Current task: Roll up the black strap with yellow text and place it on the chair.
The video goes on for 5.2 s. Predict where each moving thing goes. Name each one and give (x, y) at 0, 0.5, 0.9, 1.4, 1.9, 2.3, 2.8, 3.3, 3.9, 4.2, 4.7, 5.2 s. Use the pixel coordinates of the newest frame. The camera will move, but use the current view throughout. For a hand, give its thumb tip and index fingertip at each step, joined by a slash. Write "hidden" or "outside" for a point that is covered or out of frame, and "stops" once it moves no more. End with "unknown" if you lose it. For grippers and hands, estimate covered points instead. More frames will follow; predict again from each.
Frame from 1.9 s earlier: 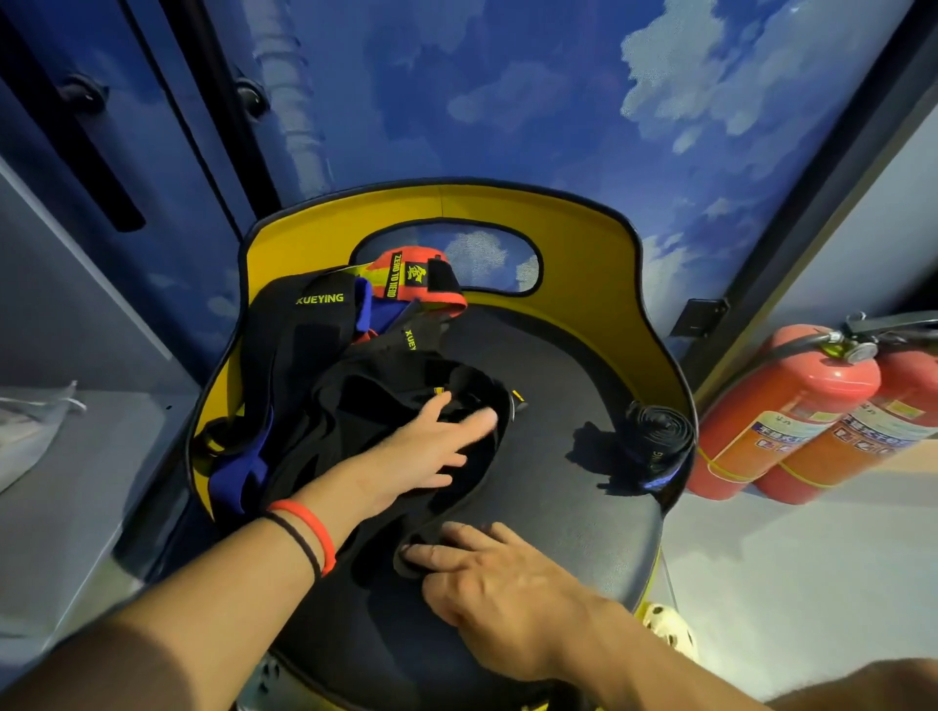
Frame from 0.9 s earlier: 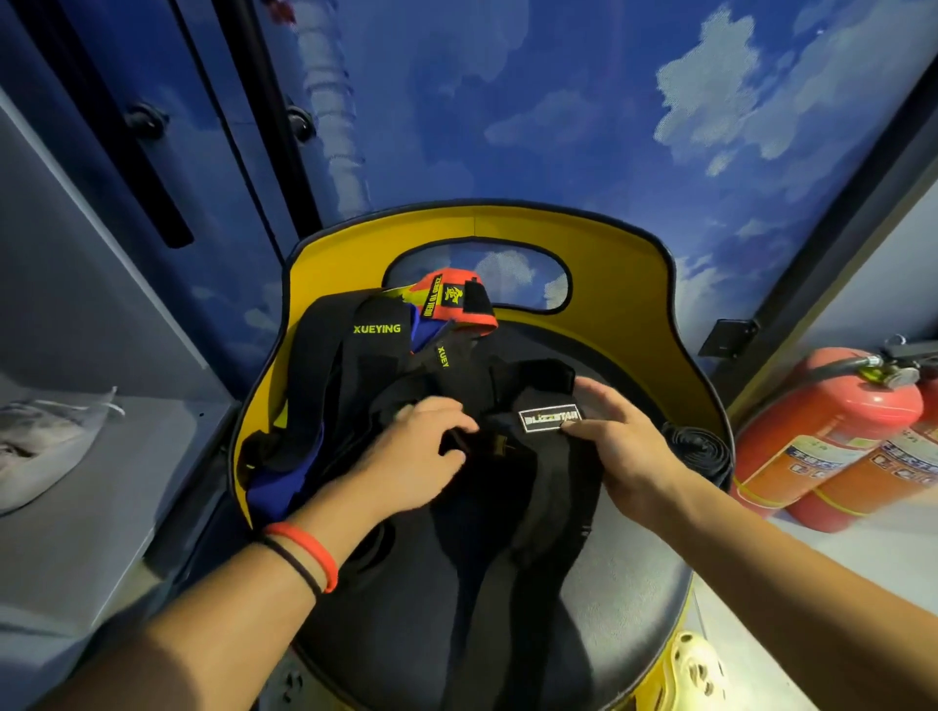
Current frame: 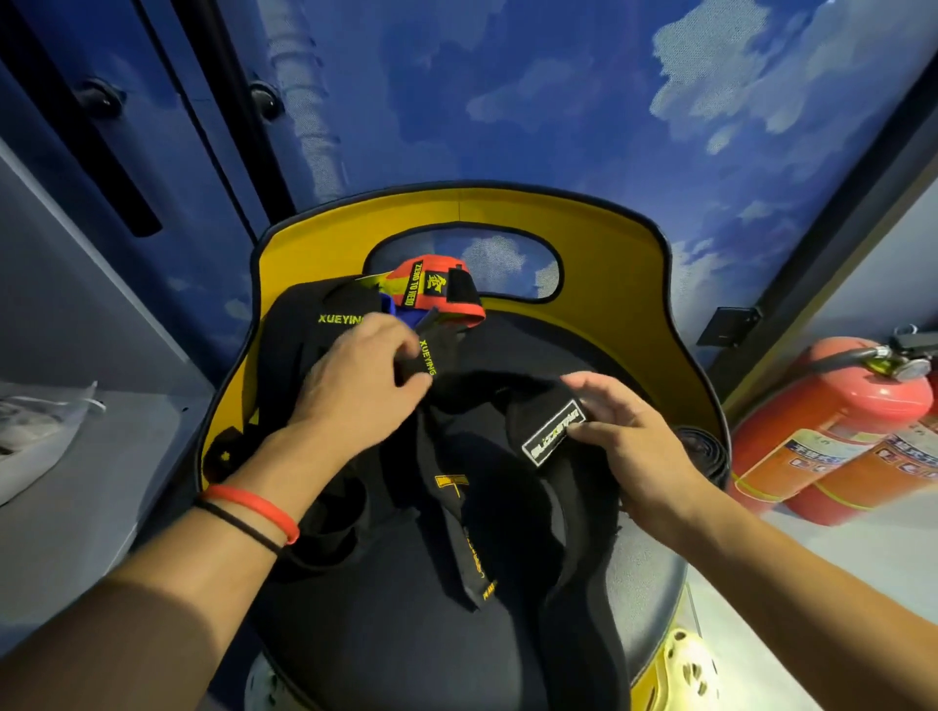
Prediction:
black strap with orange-yellow logo and text: (437, 476) (447, 482) (415, 466) (421, 475) (422, 481) (425, 475) (429, 421) (433, 459) (475, 417) (558, 413) (545, 424) (474, 428)
black strap with white label: (575, 506) (578, 536) (590, 521) (597, 492) (614, 503) (615, 507) (615, 519) stops
left hand: (426, 373)/(420, 355) (443, 485)/(500, 428) (403, 358)/(382, 383) (351, 402)/(395, 390) (398, 462)/(450, 400) (389, 439)/(423, 426) (416, 373)/(418, 379) (422, 417)/(409, 392) (359, 425)/(374, 422) (384, 473)/(402, 457) (442, 606)/(485, 609) (449, 348)/(464, 345)
right hand: (574, 438)/(559, 390) (555, 459)/(525, 445) (580, 449)/(568, 426) (584, 378)/(574, 352) (573, 423)/(555, 398) (546, 449)/(537, 406) (495, 346)/(481, 378) (471, 449)/(421, 377) (513, 438)/(519, 430) (556, 354)/(526, 355) (546, 356)/(521, 357) (475, 381)/(455, 368)

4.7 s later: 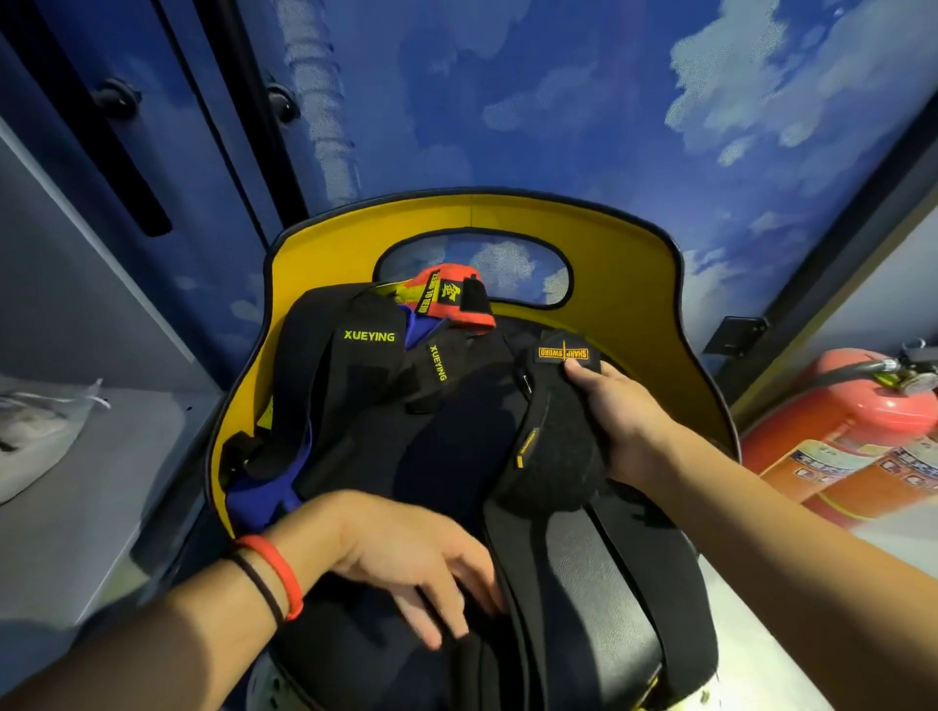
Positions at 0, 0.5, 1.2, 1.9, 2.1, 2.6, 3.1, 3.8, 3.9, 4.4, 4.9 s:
black strap with orange-yellow logo and text: (557, 432) (487, 435) (506, 430) (514, 437) (504, 438) (526, 441) (513, 447) (501, 475) (496, 485) (507, 534) (515, 554)
left hand: (454, 614)/(496, 617) (462, 355)/(477, 351) (454, 353)/(467, 341) (490, 383)/(508, 344) (489, 340)/(504, 327) (526, 362)/(500, 341) (504, 372)/(478, 335) (505, 386)/(465, 345) (497, 409)/(483, 371) (488, 512)/(494, 481) (491, 605)/(486, 534)
right hand: (559, 364)/(534, 364) (488, 388)/(468, 375) (517, 356)/(533, 346) (521, 355)/(542, 329) (487, 382)/(503, 321) (555, 323)/(525, 328) (517, 379)/(525, 350) (504, 464)/(509, 440) (503, 463)/(509, 445) (519, 529)/(519, 495) (547, 631)/(540, 560)

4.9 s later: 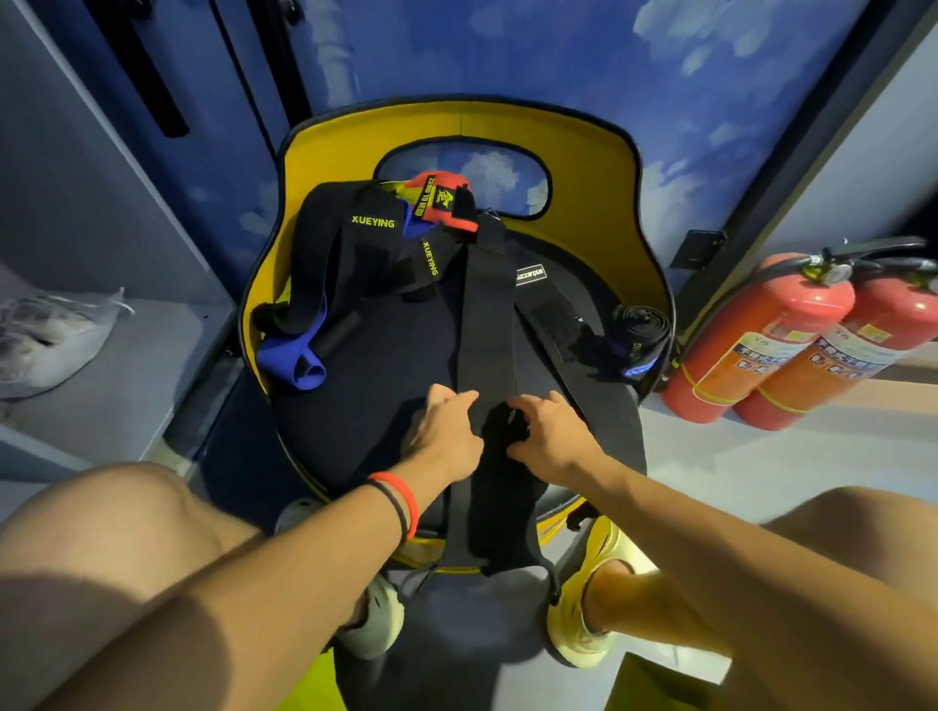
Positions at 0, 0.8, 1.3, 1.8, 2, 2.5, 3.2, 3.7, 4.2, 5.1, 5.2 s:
black strap with orange-yellow logo and text: (491, 396) (492, 413) (491, 421) (492, 423) (489, 420) (489, 420) (489, 417) (491, 420) (490, 417) (493, 392) (492, 394)
left hand: (471, 431)/(469, 384) (460, 508)/(462, 441) (455, 511)/(463, 447) (460, 520)/(471, 479) (448, 550)/(481, 521) (477, 543)/(478, 519) (479, 535)/(475, 499) (482, 513)/(471, 497) (479, 496)/(474, 481) (472, 421)/(461, 443) (472, 419)/(462, 436)
right hand: (514, 447)/(511, 403) (520, 541)/(505, 476) (517, 594)/(500, 537) (510, 557)/(503, 535) (510, 544)/(497, 520) (505, 533)/(495, 511) (499, 543)/(497, 524) (503, 524)/(506, 504) (512, 516)/(501, 474) (510, 470)/(515, 430) (512, 465)/(514, 427)

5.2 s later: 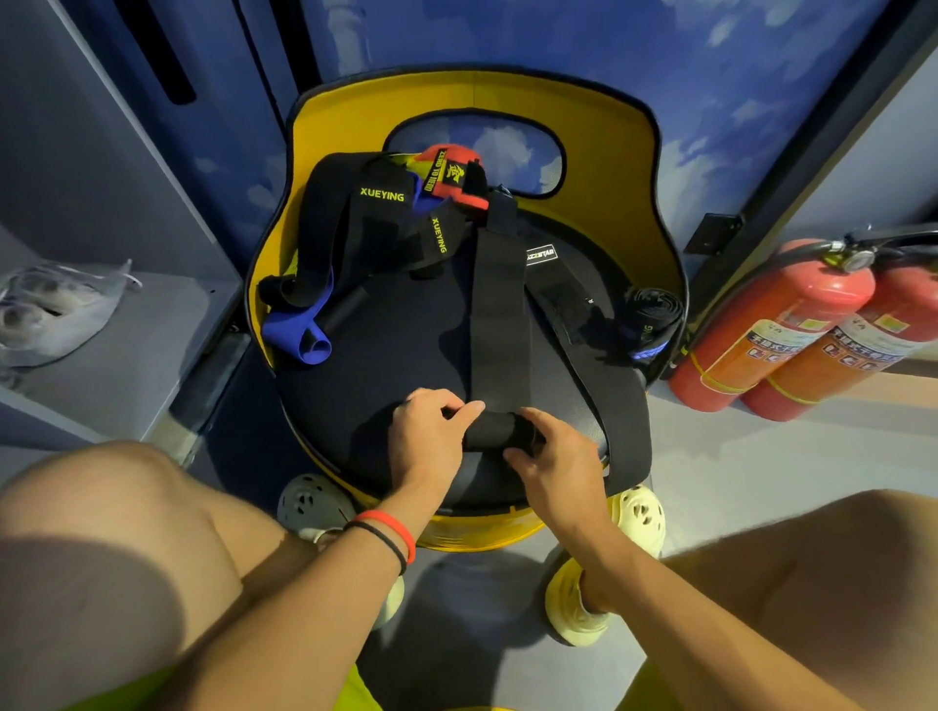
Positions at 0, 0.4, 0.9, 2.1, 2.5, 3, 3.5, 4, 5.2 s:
black strap with orange-yellow logo and text: (498, 374) (496, 375) (492, 383) (489, 363) (489, 358) (490, 355) (486, 378) (484, 371) (500, 375)
left hand: (477, 397)/(466, 414) (486, 443)/(466, 416) (473, 402)/(451, 449) (471, 362)/(457, 362) (470, 371)/(481, 347) (467, 358)/(469, 380) (483, 394)/(462, 394) (470, 382)/(457, 383) (494, 379)/(473, 391)
right hand: (516, 445)/(519, 407) (512, 441)/(517, 421) (501, 428)/(522, 408) (508, 440)/(506, 396) (506, 412)/(503, 374) (507, 380)/(515, 356) (510, 391)/(522, 386) (488, 404)/(506, 386) (506, 395)/(525, 376)

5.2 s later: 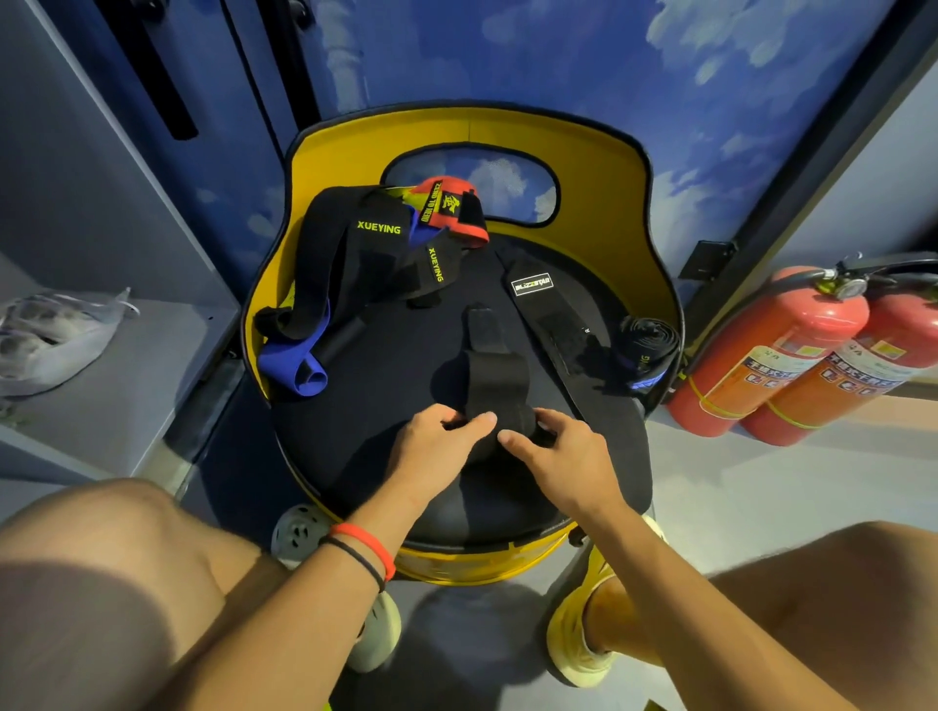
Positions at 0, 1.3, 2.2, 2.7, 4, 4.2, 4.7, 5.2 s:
black strap with orange-yellow logo and text: (497, 408) (496, 434) (489, 445) (489, 447) (499, 411) (506, 421) (500, 418) (493, 419)
left hand: (491, 412)/(470, 424) (471, 420)/(472, 410) (451, 411)/(463, 424) (484, 416)/(460, 423) (513, 453)/(484, 381) (483, 470)/(484, 398) (492, 476)/(484, 406) (504, 469)/(493, 415)
right hand: (504, 429)/(522, 408) (481, 437)/(510, 445) (488, 471)/(500, 451) (489, 409)/(505, 441) (478, 460)/(505, 398) (492, 473)/(511, 398) (476, 443)/(509, 381) (473, 438)/(502, 392)

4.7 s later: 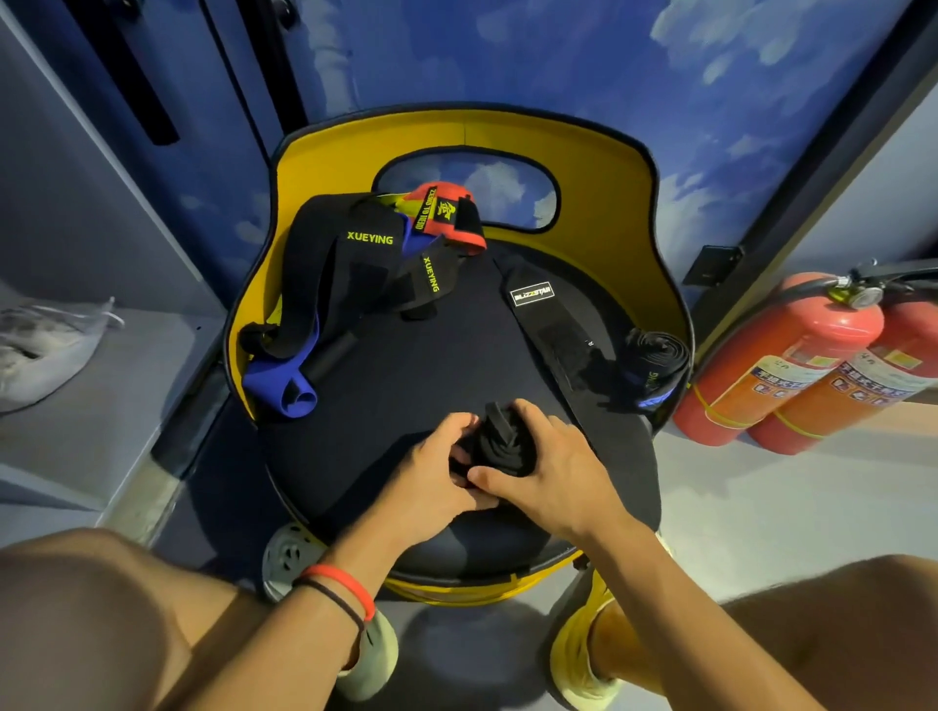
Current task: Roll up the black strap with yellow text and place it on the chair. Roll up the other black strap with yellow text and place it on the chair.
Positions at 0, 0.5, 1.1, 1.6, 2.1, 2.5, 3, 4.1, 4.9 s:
black strap with orange-yellow logo and text: (500, 444) (493, 446) (505, 406) (571, 269) (613, 295) (612, 299) (627, 300) stops
black strap with yellow XUEYING text: (366, 261) (366, 261) (366, 261) (366, 261) (366, 261) (366, 261) (368, 254) (487, 337) (481, 324)
left hand: (492, 503)/(482, 427) (504, 497)/(492, 437) (509, 461)/(500, 406) (522, 332)/(532, 267) (559, 340)/(550, 313) (572, 348)/(558, 332) (387, 256)/(370, 228) (335, 256)/(351, 207) (422, 286)/(420, 277)
right hand: (474, 472)/(509, 401) (471, 465)/(501, 413) (496, 453)/(516, 388) (558, 304)/(569, 242) (605, 320)/(618, 271) (614, 314)/(630, 266) (443, 342)/(443, 298) (488, 324)/(492, 325) (489, 278)/(488, 278)

